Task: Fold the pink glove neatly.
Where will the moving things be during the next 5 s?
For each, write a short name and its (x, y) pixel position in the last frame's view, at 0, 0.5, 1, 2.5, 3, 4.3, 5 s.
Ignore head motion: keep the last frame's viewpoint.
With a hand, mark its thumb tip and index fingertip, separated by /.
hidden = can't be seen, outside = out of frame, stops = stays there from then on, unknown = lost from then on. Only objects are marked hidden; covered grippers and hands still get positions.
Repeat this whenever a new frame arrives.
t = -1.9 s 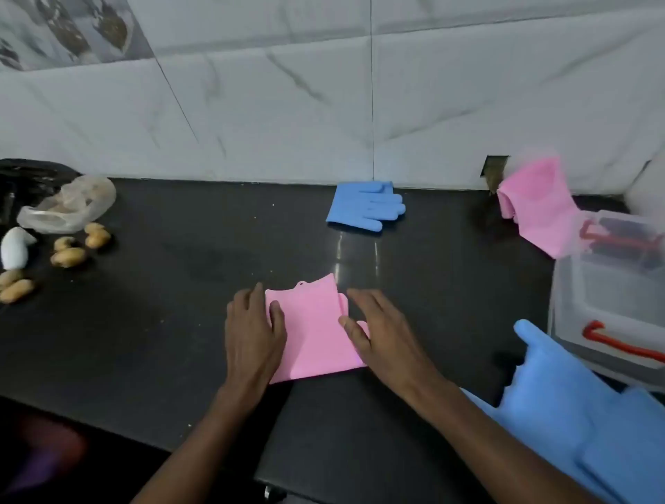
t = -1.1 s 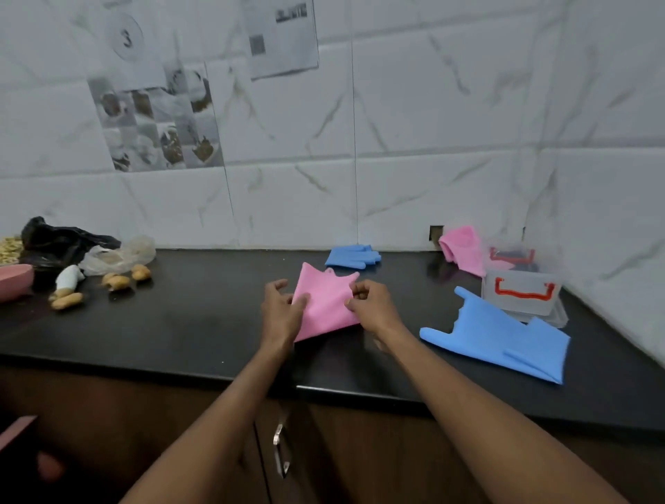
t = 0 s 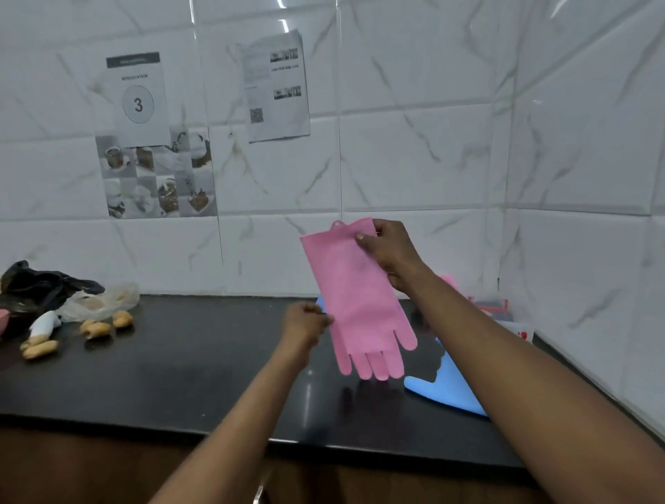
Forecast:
pink rubber glove: (357, 298) (360, 299) (340, 377) (331, 377) (346, 376) stops
blue rubber glove: (449, 387) (449, 387) (449, 387) (449, 387) (449, 387) (430, 335) (441, 337)
left hand: (331, 318)/(325, 315) (269, 315)/(319, 296) (301, 375)/(297, 367) (266, 377)/(241, 354) (280, 369)/(269, 361) (295, 375)/(282, 363) (296, 374)/(285, 361)
right hand: (358, 237)/(351, 233) (400, 265)/(393, 256) (412, 381)/(410, 369) (384, 399)/(378, 388) (389, 402)/(383, 394) (455, 340)/(450, 326) (419, 303)/(419, 302)

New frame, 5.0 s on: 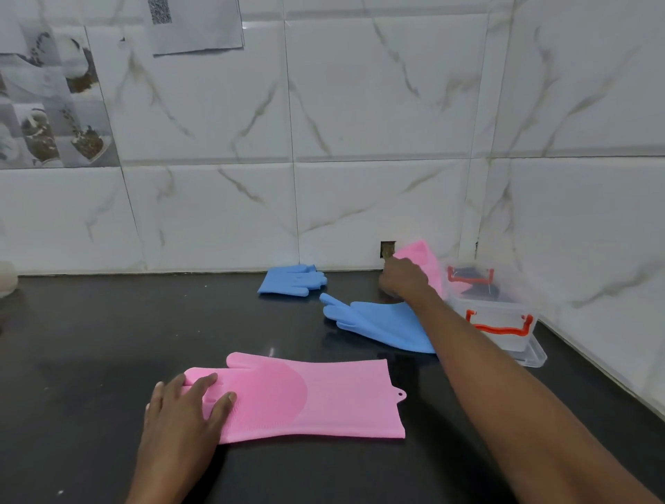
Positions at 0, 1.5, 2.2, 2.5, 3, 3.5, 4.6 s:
pink rubber glove: (424, 264) (351, 294) (392, 324) (386, 297) (381, 311) (350, 334) (301, 386)
left hand: (227, 393)/(213, 371) (332, 331)/(341, 319) (338, 302)/(335, 320) (269, 293)/(326, 312) (286, 309)/(377, 326) (286, 328)/(308, 297) (229, 345)/(210, 366)
right hand: (393, 279)/(392, 277) (366, 259)/(362, 259) (357, 260)/(362, 257) (367, 223)/(409, 214) (370, 281)/(351, 279) (473, 403)/(442, 369) (387, 368)/(401, 379)

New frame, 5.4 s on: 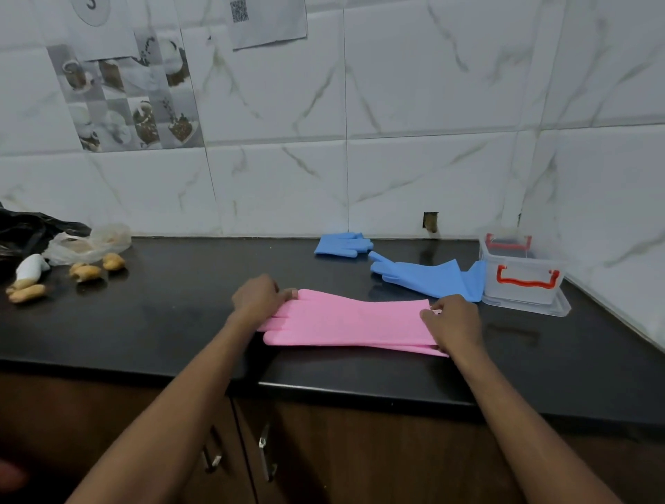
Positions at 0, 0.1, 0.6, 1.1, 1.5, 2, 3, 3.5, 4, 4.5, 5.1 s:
pink rubber glove: (379, 347) (379, 347) (379, 347) (380, 345) (381, 343) (382, 341) (413, 348) (410, 343) (390, 344) (363, 345) (389, 339)
pink rubber glove: (348, 322) (351, 322) (359, 323) (364, 324) (379, 324) (382, 322) (388, 325) (383, 325) (376, 315) (367, 334) (386, 329)
left hand: (295, 289)/(274, 306) (288, 280)/(271, 311) (296, 303)/(284, 306) (296, 290)/(292, 296) (328, 284)/(313, 306) (325, 292)/(324, 292) (336, 285)/(311, 307) (313, 307)/(308, 308) (414, 344)/(426, 326) (391, 304)/(390, 308) (385, 291)/(389, 291)
right hand: (427, 308)/(433, 308) (436, 308)/(440, 313) (442, 313)/(458, 327) (448, 319)/(454, 326) (469, 318)/(475, 326) (468, 318)/(476, 333) (467, 309)/(473, 313) (465, 313)/(474, 303) (466, 321)/(478, 313) (401, 336)/(402, 288) (407, 342)/(397, 331)

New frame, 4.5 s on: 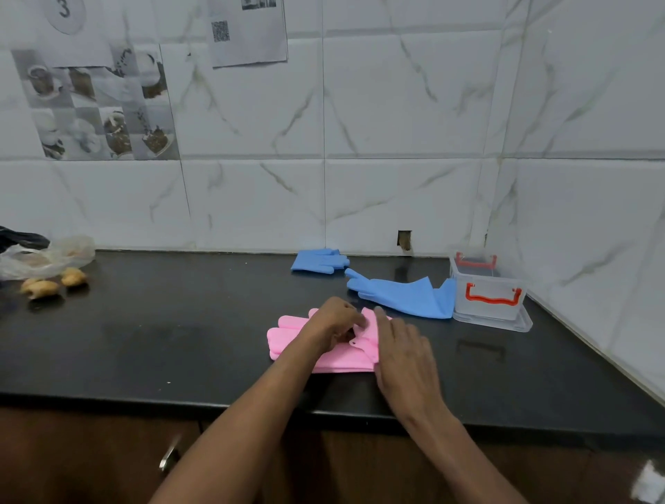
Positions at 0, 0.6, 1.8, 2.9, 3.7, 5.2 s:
pink rubber glove: (338, 368) (348, 368) (346, 366) (313, 364) (313, 366) (286, 312)
pink rubber glove: (343, 351) (362, 346) (359, 342) (319, 340) (318, 337) (289, 293)
left hand: (367, 320)/(365, 325) (361, 308)/(364, 308) (364, 327)/(362, 329) (308, 322)/(304, 307) (299, 309)/(299, 285) (286, 301)/(282, 298)
right hand: (376, 353)/(377, 306) (382, 360)/(372, 348) (385, 343)/(398, 345) (336, 363)/(321, 328) (312, 369)/(312, 333) (328, 298)/(344, 299)

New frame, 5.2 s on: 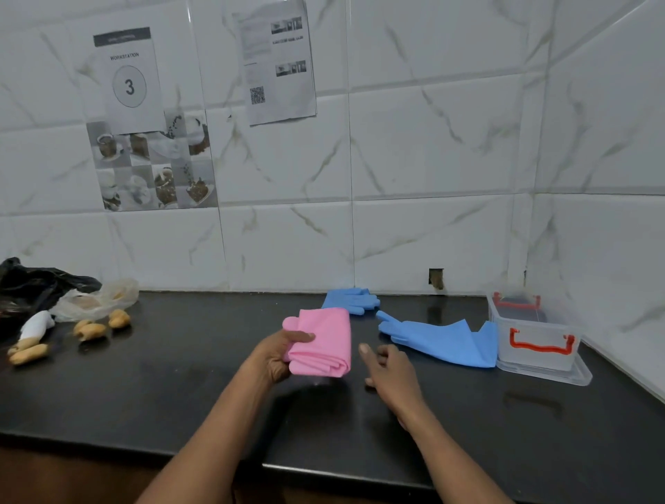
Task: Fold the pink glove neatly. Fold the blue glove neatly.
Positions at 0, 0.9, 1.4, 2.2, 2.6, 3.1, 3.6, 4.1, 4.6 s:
blue rubber glove: (441, 341) (441, 341) (437, 338) (426, 356) (451, 336) (450, 400) (451, 386) (441, 401) (454, 412)
left hand: (318, 347)/(314, 344) (314, 328)/(312, 308) (342, 353)/(332, 342) (403, 332)/(399, 313) (444, 338)/(451, 325) (441, 398)/(406, 360) (337, 336)/(368, 338) (358, 362)/(355, 367) (413, 395)/(410, 368)
right hand: (361, 345)/(376, 345) (378, 367)/(377, 361) (415, 341)/(427, 329) (441, 280)/(429, 284) (431, 315)/(439, 294) (501, 392)/(503, 394) (521, 379)/(522, 374) (518, 378)/(529, 392) (415, 398)/(418, 370)

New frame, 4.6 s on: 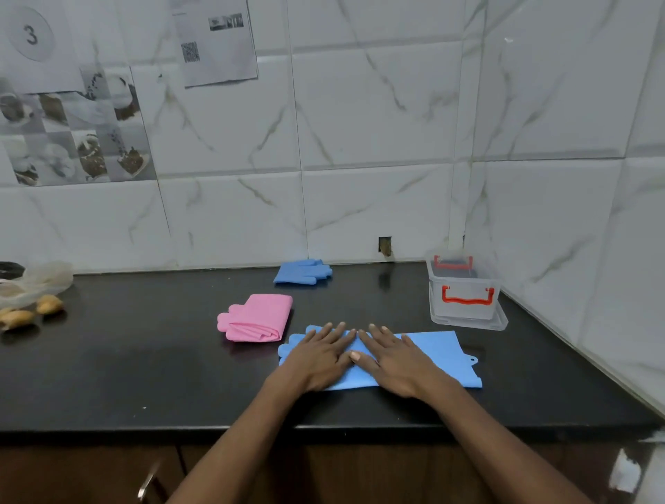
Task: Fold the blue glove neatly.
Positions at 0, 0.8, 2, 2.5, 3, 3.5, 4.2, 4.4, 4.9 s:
blue rubber glove: (302, 272) (308, 269) (341, 270) (371, 299) (394, 306) (389, 266) (376, 249) (378, 267) (357, 240)
left hand: (355, 351)/(355, 328) (291, 274)/(293, 276) (311, 271)/(314, 245) (353, 289)/(354, 279) (333, 262)/(356, 289) (350, 297)/(343, 287) (360, 304)/(398, 307) (280, 297)/(336, 275) (326, 232)/(354, 218)
right hand: (355, 353)/(361, 329) (413, 346)/(420, 325) (418, 334)/(431, 314) (394, 313)/(373, 315) (373, 242)/(362, 232) (429, 198)/(428, 193) (388, 169)/(379, 171) (446, 225)/(424, 229) (435, 293)/(396, 318)

